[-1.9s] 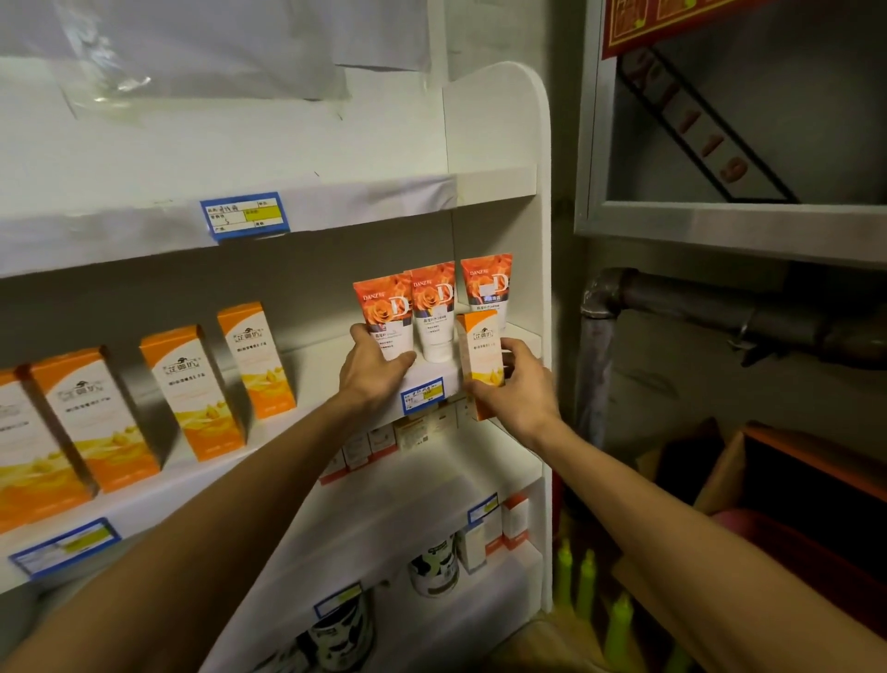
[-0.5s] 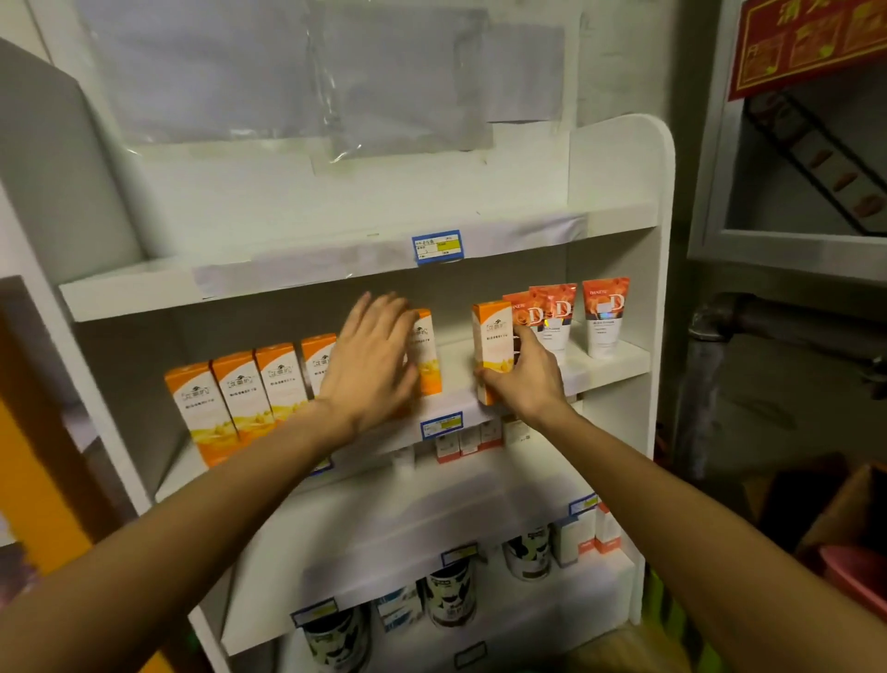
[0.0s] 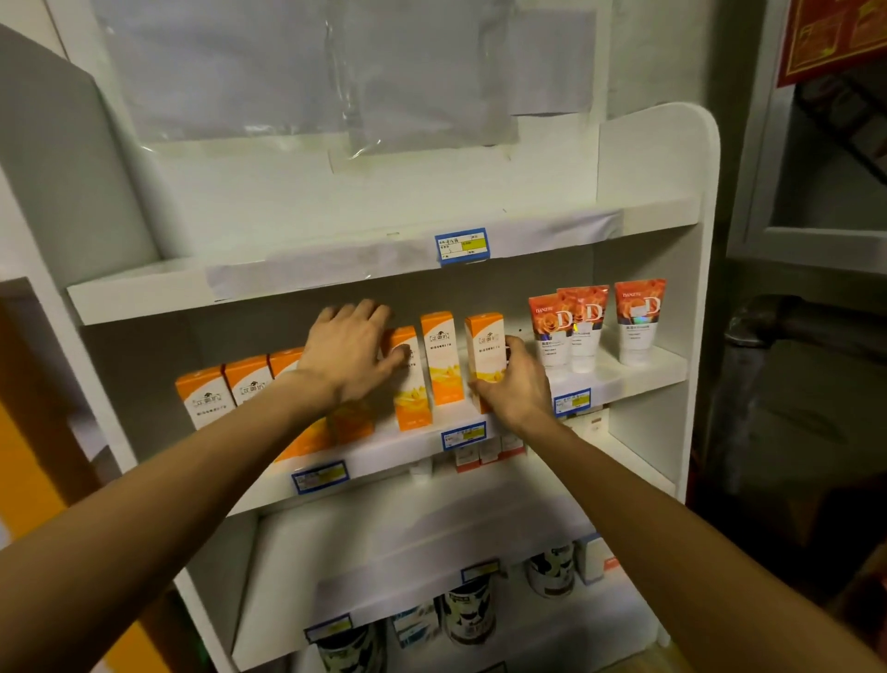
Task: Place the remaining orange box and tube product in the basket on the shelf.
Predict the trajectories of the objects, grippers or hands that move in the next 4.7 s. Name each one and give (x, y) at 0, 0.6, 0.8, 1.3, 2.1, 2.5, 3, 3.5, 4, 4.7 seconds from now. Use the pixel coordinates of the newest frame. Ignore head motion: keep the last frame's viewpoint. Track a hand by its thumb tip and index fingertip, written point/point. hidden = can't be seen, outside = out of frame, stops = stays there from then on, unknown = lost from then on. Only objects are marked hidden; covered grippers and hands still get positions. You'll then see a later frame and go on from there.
orange and white box: (488, 357) (481, 355) (477, 353) (475, 355) (452, 365) (453, 365) (447, 364) (442, 365) (426, 369) (415, 369)
orange and white box: (407, 379) (408, 378) (408, 378) (398, 378) (379, 379) (381, 379) (381, 380) (376, 378) (357, 383) (346, 383)
orange and white box: (442, 358) (442, 358) (442, 358) (442, 358) (413, 370) (415, 370) (416, 371) (412, 371) (394, 375) (382, 375)
left hand: (410, 345)/(392, 314) (420, 348)/(403, 324) (420, 347)/(409, 327) (408, 348)/(402, 332) (394, 352)/(390, 341) (403, 352)/(397, 339) (402, 348)/(395, 342) (367, 367)/(363, 360) (345, 370)/(347, 365) (331, 362)/(331, 358)
right hand: (469, 379)/(494, 347) (454, 375)/(462, 356) (447, 367)/(457, 352) (443, 366)/(456, 351) (422, 377)/(433, 359) (430, 386)/(436, 363) (429, 385)/(430, 364) (420, 387)/(420, 370) (405, 389)/(404, 370) (391, 384)/(396, 364)

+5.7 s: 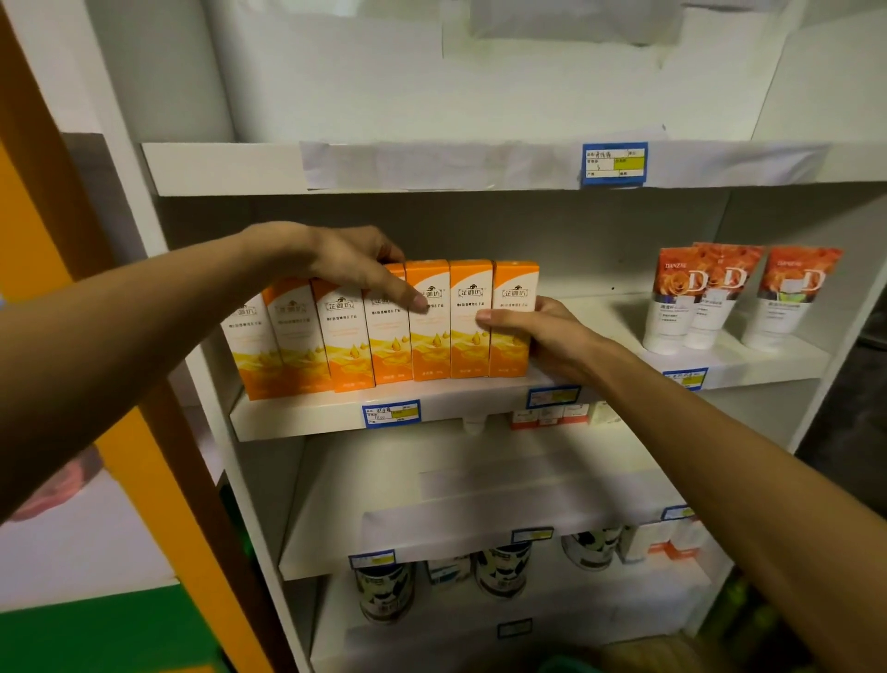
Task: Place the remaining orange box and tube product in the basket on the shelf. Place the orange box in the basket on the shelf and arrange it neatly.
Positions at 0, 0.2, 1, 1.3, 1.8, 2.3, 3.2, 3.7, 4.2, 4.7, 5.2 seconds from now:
orange and white box: (430, 321) (430, 321) (426, 322) (460, 321) stops
left hand: (421, 303)/(411, 299) (410, 297)/(403, 291) (419, 280)/(400, 285) (426, 269)/(401, 238) (484, 302)/(465, 228) (683, 540)/(688, 485) outside outside outside outside outside
right hand: (480, 322)/(481, 303) (477, 322)/(477, 304) (475, 312)/(478, 297) (488, 314)/(496, 291) (559, 330)/(581, 306) (715, 583)/(718, 547) outside outside outside outside outside

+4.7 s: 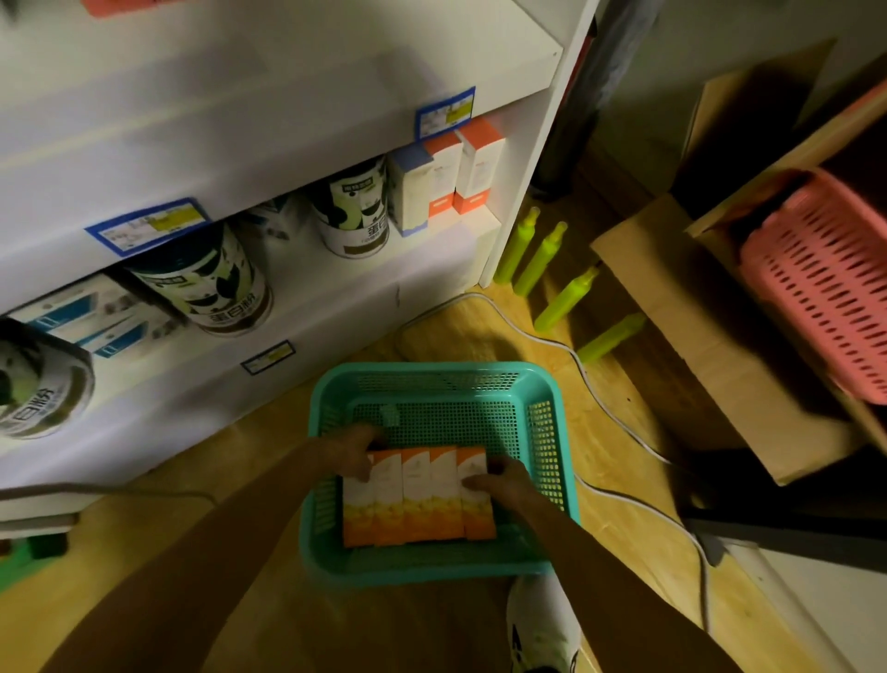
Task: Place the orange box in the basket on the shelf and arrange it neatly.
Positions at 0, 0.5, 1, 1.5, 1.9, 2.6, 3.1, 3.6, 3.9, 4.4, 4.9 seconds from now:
orange and white box: (358, 502) (341, 443) (197, 411) hidden hidden hidden hidden hidden hidden hidden hidden
orange and white box: (475, 493) (489, 451) (433, 393) hidden hidden hidden hidden hidden hidden hidden hidden
left hand: (365, 478)/(383, 444) (360, 416)/(373, 397) (195, 366)/(229, 305) unknown
right hand: (467, 484)/(474, 466) (480, 446)/(494, 425) (432, 365)/(471, 336) unknown

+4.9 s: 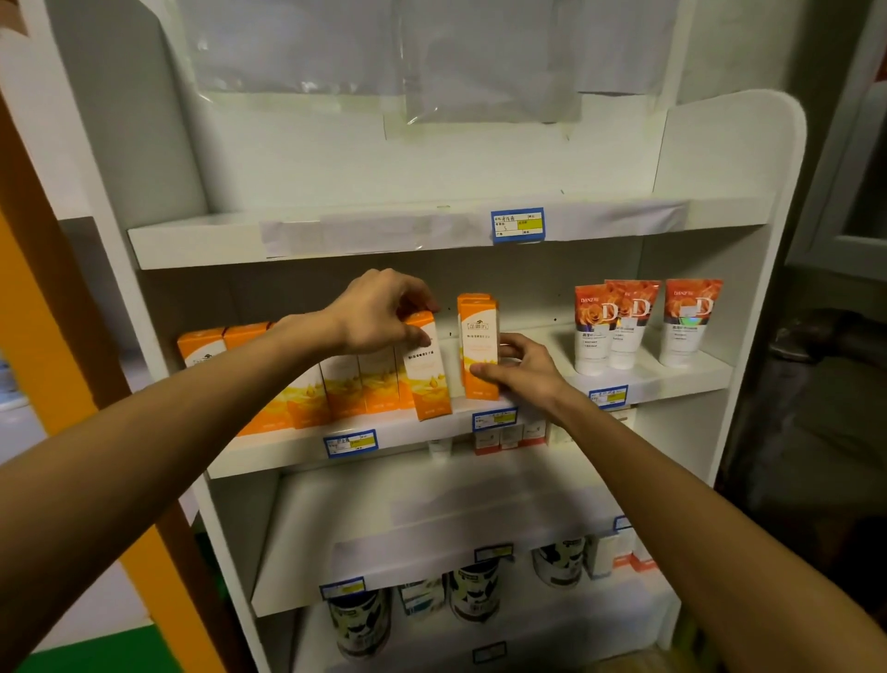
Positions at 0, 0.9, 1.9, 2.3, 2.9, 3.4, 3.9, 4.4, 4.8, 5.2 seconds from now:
orange and white box: (425, 368) (415, 366) (407, 363) (419, 360) (413, 359) (415, 364) stops
left hand: (431, 340)/(435, 307) (420, 338)/(426, 302) (414, 338)/(420, 302) (422, 333)/(428, 300) (418, 338)/(426, 299) (441, 354)/(452, 325) outside/(586, 655) outside outside outside
right hand: (476, 367)/(493, 338) (483, 347)/(522, 307) (427, 375)/(432, 351) (454, 384)/(457, 354) (420, 387)/(435, 372) (478, 415)/(481, 412) outside outside outside outside

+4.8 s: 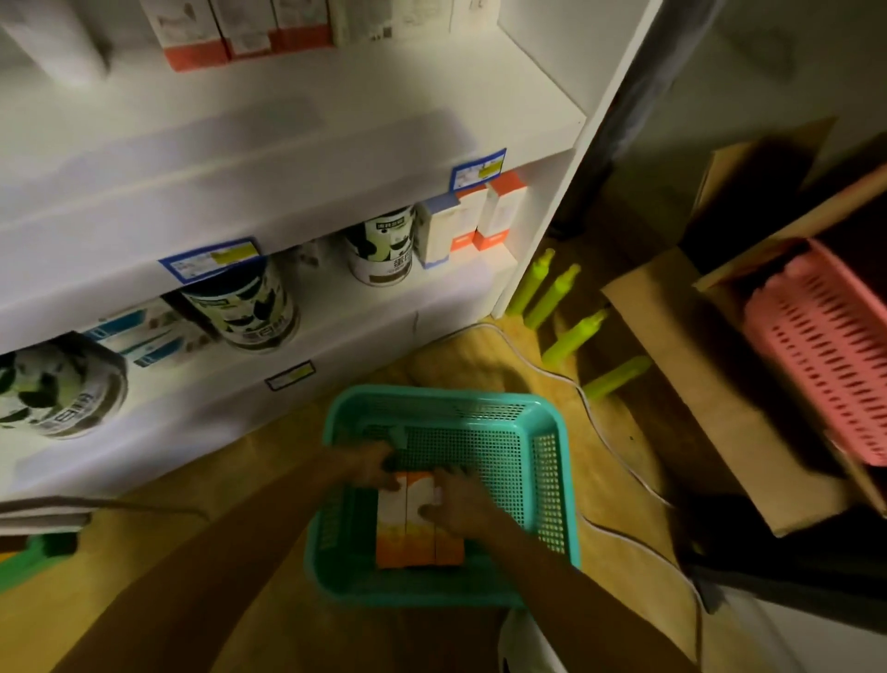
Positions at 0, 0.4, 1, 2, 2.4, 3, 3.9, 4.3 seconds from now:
orange and white box: (392, 520) (390, 552) (387, 589) (113, 389) hidden hidden hidden hidden
pair of orange and white boxes: (434, 520) (436, 548) (433, 575) (396, 435) hidden hidden hidden hidden
left hand: (400, 487)/(395, 463) (406, 517)/(407, 491) (390, 560)/(397, 533) (125, 356)/(139, 273) unknown
right hand: (418, 510)/(430, 474) (424, 522)/(430, 497) (418, 545)/(418, 525) (400, 433)/(410, 408) unknown

